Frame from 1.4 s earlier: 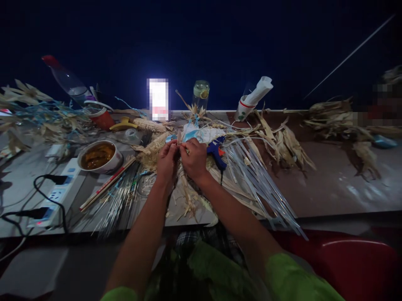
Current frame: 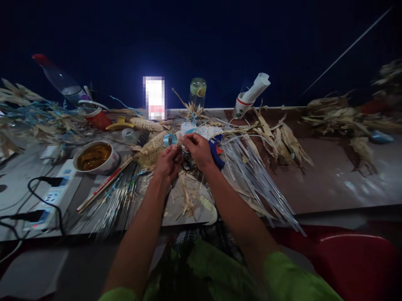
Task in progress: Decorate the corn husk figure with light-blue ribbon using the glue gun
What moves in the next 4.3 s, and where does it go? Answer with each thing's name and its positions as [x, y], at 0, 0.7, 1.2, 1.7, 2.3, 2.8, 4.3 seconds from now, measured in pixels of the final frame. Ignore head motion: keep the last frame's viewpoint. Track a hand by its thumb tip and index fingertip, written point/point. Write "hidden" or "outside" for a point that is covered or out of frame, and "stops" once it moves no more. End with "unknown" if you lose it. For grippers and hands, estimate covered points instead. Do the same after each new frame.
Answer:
left hand: [180, 145]/[177, 150] [176, 143]/[175, 148] [178, 144]/[177, 145] [183, 149]/[180, 148] [172, 144]/[169, 146] [183, 148]/[179, 147] [178, 146]/[177, 146]
right hand: [182, 138]/[182, 140] [181, 141]/[181, 140] [181, 144]/[182, 144] [182, 142]/[182, 143] [184, 140]/[184, 136] [185, 138]/[186, 142] [190, 134]/[189, 132]

